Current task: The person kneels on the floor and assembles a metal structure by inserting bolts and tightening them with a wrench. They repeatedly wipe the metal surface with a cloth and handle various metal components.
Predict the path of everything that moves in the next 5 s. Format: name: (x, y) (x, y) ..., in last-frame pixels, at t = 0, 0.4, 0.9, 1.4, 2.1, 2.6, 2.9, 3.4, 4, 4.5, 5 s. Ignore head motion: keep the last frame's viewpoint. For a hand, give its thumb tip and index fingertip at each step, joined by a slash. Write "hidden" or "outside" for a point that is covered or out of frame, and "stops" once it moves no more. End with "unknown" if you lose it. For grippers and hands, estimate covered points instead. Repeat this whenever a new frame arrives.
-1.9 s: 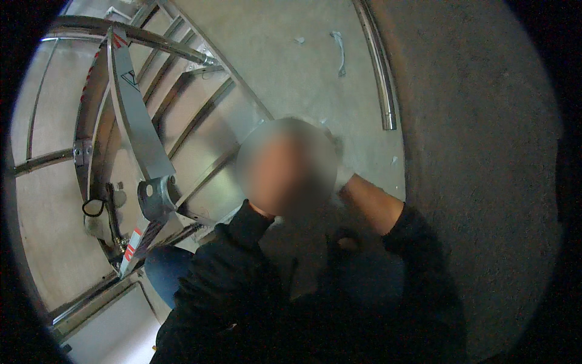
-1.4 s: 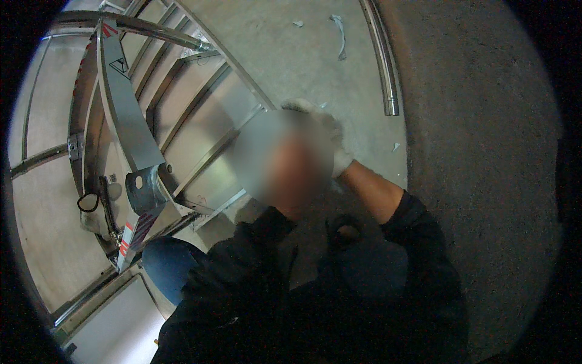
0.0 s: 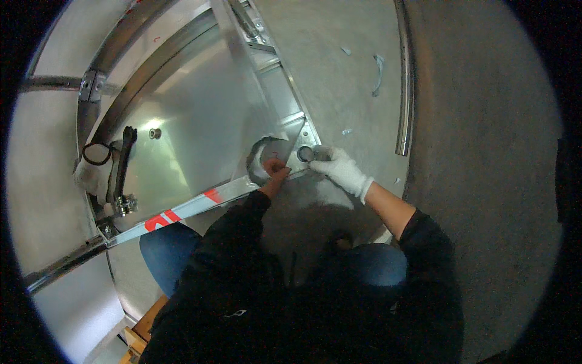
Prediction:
short steel tube wrench: hidden (323, 135) (324, 125) (323, 123) (323, 124) (318, 122) (309, 120) (309, 127) (308, 136) (313, 131) (318, 125)
small metal hex key: hidden hidden hidden hidden (307, 129) (305, 130) (301, 132) (301, 140) (300, 149) (296, 134) (304, 131)
left hand: (290, 171)/(284, 168) (290, 168)/(287, 165) (303, 145)/(302, 134) (300, 141)/(297, 131) (304, 135)/(301, 136) (305, 136)/(302, 137) (298, 138)/(295, 132) (287, 150)/(286, 143) (305, 155)/(301, 155) (305, 137)/(304, 135) (303, 134)/(299, 136)
right hand: (312, 165)/(310, 160) (319, 138)/(319, 136) (317, 129)/(316, 128) (313, 127)/(315, 130) (312, 126)/(316, 132) (307, 127)/(315, 132) (306, 128)/(313, 128) (298, 141)/(299, 139) (304, 143)/(313, 140) (307, 134)/(309, 132) (309, 130)/(322, 132)

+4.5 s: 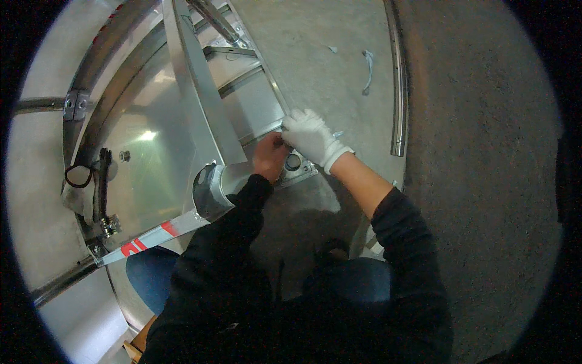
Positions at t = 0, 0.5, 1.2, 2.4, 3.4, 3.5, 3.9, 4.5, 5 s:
short steel tube wrench: (299, 136) (303, 130) (302, 126) (297, 123) stops
right hand: (291, 140)/(294, 138) (294, 136)/(308, 137) (300, 133)/(304, 131) (292, 135)/(296, 134) (287, 131)/(294, 131) (287, 130)/(294, 130) (289, 132)/(297, 133) stops

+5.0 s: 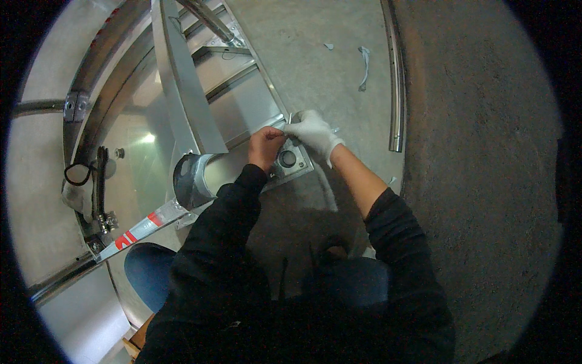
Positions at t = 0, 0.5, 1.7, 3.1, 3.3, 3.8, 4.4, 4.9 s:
short steel tube wrench: (291, 117) (292, 117) (289, 118) (280, 133) (272, 136) (285, 156) hidden hidden
left hand: (284, 138)/(282, 136) (283, 139)/(281, 136) (279, 139)/(279, 136) (255, 163)/(258, 162) (262, 167)/(259, 162) (274, 177)/(271, 173) stops
right hand: (287, 130)/(290, 132) (286, 127)/(291, 131) (279, 130)/(286, 128) (278, 149)/(280, 148) (276, 147)/(273, 142) (277, 167)/(279, 163) (281, 174)/(281, 172) (276, 173)/(279, 169)

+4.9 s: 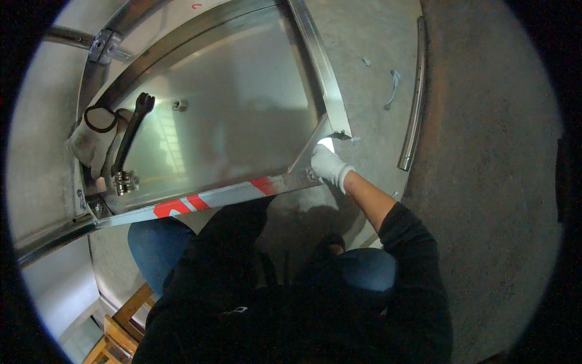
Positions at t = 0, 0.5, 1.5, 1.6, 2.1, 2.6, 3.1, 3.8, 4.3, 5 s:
short steel tube wrench: hidden hidden hidden hidden hidden hidden (314, 167) (303, 157) (295, 149) hidden
small metal hex key: hidden hidden hidden hidden hidden hidden (303, 172) (295, 166) (290, 161) (281, 172)
left hand: (288, 166)/(284, 161) (288, 166)/(284, 161) (282, 167)/(279, 161) (283, 167)/(279, 161) (280, 169)/(279, 165) (293, 183)/(290, 181) (309, 180)/(308, 184) (298, 171)/(293, 168) (294, 165)/(293, 167) (283, 176)/(284, 170)
right hand: (304, 166)/(306, 163) (302, 167)/(304, 163) (296, 165)/(298, 158) (297, 165)/(298, 158) (299, 164)/(298, 160) (302, 168)/(302, 168) (320, 175)/(318, 168) (302, 156)/(302, 154) (293, 155)/(299, 150) (296, 175)/(293, 172)

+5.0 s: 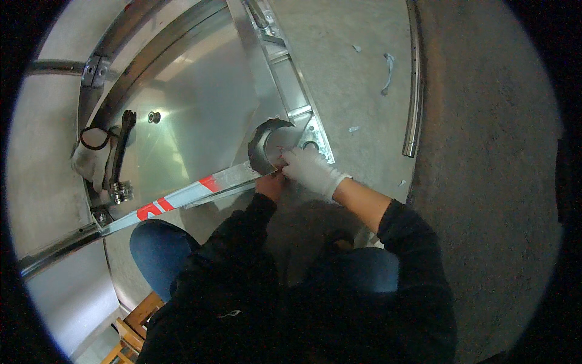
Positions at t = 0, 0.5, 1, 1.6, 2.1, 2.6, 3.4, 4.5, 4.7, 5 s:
short steel tube wrench: hidden hidden hidden hidden (360, 129) (370, 147) stops
small metal hex key: (278, 170) (297, 159) (290, 156) (282, 152) (286, 156) (286, 161) (285, 161) (285, 161) (277, 158) (285, 162)
left hand: (282, 174)/(283, 168) (296, 161)/(298, 162) (289, 167)/(284, 158) (291, 168)/(287, 161) (290, 162)/(283, 160) (285, 165)/(281, 161) (284, 164)/(275, 164) (288, 166)/(282, 161) (281, 163)/(273, 161) (287, 166)/(283, 160)
right hand: (292, 172)/(290, 169) (309, 166)/(306, 161) (286, 162)/(286, 160) (296, 139)/(295, 134) (355, 134)/(356, 128) (368, 148)/(371, 146) stops

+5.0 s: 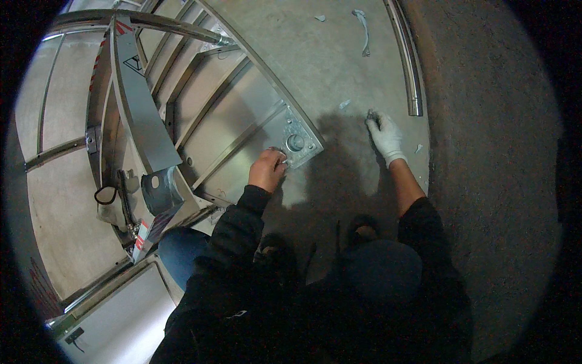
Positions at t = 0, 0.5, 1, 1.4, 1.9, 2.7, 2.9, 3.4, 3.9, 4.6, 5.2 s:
small metal hex key: (283, 160) (283, 161) (281, 160) (280, 157) (280, 159) (276, 145) (309, 145) (310, 147) (309, 145) (311, 149) (316, 147)
left hand: (285, 163)/(279, 159) (282, 165)/(278, 160) (282, 160)/(275, 164) (285, 164)/(277, 161) (286, 161)/(278, 159) (280, 149)/(276, 143) (309, 149)/(307, 143) (309, 150)/(306, 145) (306, 149)/(302, 147) (305, 149)/(299, 147) (309, 149)/(305, 147)

